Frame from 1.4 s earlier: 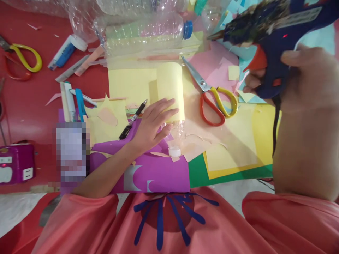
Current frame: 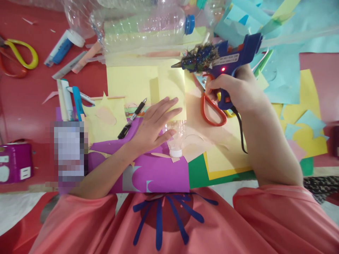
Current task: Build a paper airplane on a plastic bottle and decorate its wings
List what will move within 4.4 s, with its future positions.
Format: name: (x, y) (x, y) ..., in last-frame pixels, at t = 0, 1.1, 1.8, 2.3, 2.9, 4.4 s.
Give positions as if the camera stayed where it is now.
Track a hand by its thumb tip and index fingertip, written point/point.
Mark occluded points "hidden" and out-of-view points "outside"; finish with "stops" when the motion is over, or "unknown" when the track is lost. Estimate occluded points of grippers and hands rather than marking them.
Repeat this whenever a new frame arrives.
blue hot glue gun: (222, 64) (242, 54) (228, 61) (237, 57) (225, 64) (303, 116)
right hand: (209, 89)/(213, 85) (223, 85)/(232, 86) (212, 89)/(217, 91) (221, 86)/(228, 84) (211, 91)/(217, 86) unknown

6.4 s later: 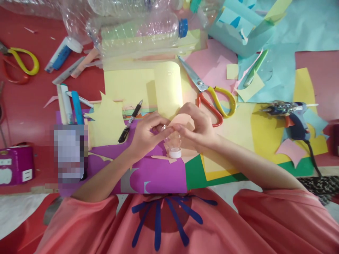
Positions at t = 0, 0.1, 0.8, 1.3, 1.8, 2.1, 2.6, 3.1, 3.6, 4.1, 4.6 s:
plastic bottle wrapped in yellow paper: (169, 102) (169, 102) (169, 120) (168, 120) (170, 119) stops
peach paper tail piece: (182, 122) (180, 119) (186, 101) (179, 67) (178, 64) (175, 67) (173, 70) (171, 71) (175, 74) (169, 76) (170, 75)
left hand: (180, 129)/(166, 133) (178, 129)/(167, 130) (164, 124)/(166, 113) (169, 133)/(175, 117) (170, 137)/(173, 116) stops
right hand: (173, 128)/(178, 127) (172, 125)/(181, 127) (181, 101)/(188, 108) (175, 75)/(182, 83) (173, 72)/(183, 75) (172, 74)/(184, 73) (171, 78)/(183, 73) (169, 77)/(182, 73) (186, 82)/(171, 64) (171, 72)/(168, 70) (185, 73)/(178, 63)

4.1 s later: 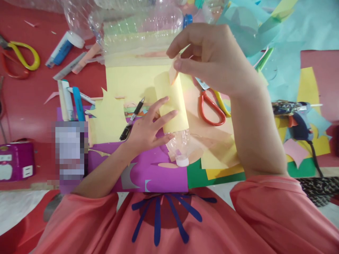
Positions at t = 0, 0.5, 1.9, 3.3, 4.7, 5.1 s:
peach paper tail piece: (174, 71) (175, 71) (166, 76) (175, 76) (173, 74) (174, 79)
right hand: (176, 68)/(173, 65) (189, 70)/(183, 59) (184, 79)/(161, 55) (192, 77)/(191, 60) (180, 91)/(175, 79) (178, 107)/(171, 87)

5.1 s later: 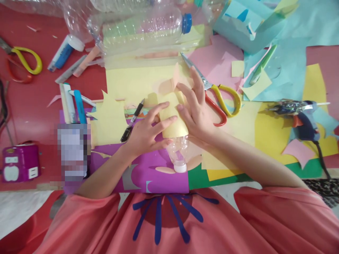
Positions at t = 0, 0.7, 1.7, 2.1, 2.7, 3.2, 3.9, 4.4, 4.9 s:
plastic bottle wrapped in yellow paper: (173, 123) (170, 129) (170, 129) (170, 129) (170, 129) (169, 129) (169, 129) (170, 127) (194, 105)
peach paper tail piece: (173, 80) (167, 91) (167, 90) (165, 90) (162, 91) (163, 90) (167, 91) (160, 93) (160, 108)
left hand: (173, 144)/(180, 118) (168, 129)/(164, 98) (169, 130)/(163, 94) (167, 132)/(156, 95) (167, 132)/(155, 93) (165, 133)/(156, 93) (166, 125)/(163, 93) (164, 125)/(145, 87) (159, 115)/(155, 99)
right hand: (178, 108)/(171, 88) (173, 117)/(164, 94) (171, 118)/(165, 93) (173, 118)/(164, 93) (170, 118)/(161, 92) (171, 118)/(163, 93) (170, 111)/(170, 95) (169, 137)/(179, 119) (203, 108)/(189, 97)

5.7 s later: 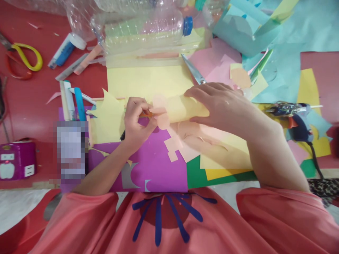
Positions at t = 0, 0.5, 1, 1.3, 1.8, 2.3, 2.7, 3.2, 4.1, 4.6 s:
plastic bottle wrapped in yellow paper: (192, 107) (196, 105) (195, 105) (196, 104) (195, 102) (192, 100) (171, 96) (174, 99) (172, 70) (172, 70)
peach paper tail piece: (160, 111) (161, 115) (161, 116) (160, 114) (161, 114) (160, 103) (186, 30) stops
yellow paper wing: (108, 123) (108, 123) (108, 123) (108, 123) (108, 123) (108, 123) (108, 123) (114, 122) (183, 126) (172, 131)
left hand: (157, 115)/(153, 115) (163, 118)/(158, 119) (163, 117)/(158, 120) (163, 117)/(158, 120) (160, 117)/(158, 119) (154, 113)/(154, 108) (169, 127)/(172, 113) (117, 106)/(122, 98) (173, 134)/(179, 125) (162, 124)/(165, 113)
right hand: (192, 116)/(185, 102) (171, 114)/(165, 113) (172, 112)/(164, 113) (169, 112)/(165, 114) (169, 111)/(162, 116) (202, 112)/(200, 92) (175, 107)/(176, 86) (183, 97)/(188, 73) (166, 126)/(166, 125) (175, 125)/(170, 111)

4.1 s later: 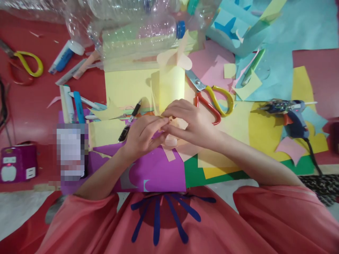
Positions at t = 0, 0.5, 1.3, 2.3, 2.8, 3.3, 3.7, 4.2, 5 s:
blue hot glue gun: (291, 114) (291, 114) (291, 114) (291, 114) (291, 114) (302, 102) (229, 103) (199, 115) (198, 119)
yellow paper wing: (175, 125) (165, 130) (138, 117) (163, 138) (160, 136) (158, 137) (154, 137) (152, 142) (151, 142)
left hand: (168, 134)/(173, 124) (157, 124)/(160, 113) (126, 103)/(124, 104) (166, 128)/(159, 135) (162, 130)/(160, 131) (168, 130)/(160, 136) (165, 127)/(160, 132) (163, 129)/(153, 136) (162, 131)/(153, 138)
right hand: (161, 126)/(161, 125) (169, 125)/(164, 111) (172, 126)/(158, 108) (214, 109)/(206, 96) (285, 133)/(292, 124) (280, 123)/(288, 115) (221, 114)/(221, 113) (196, 129)/(193, 130) (192, 132)/(197, 136)

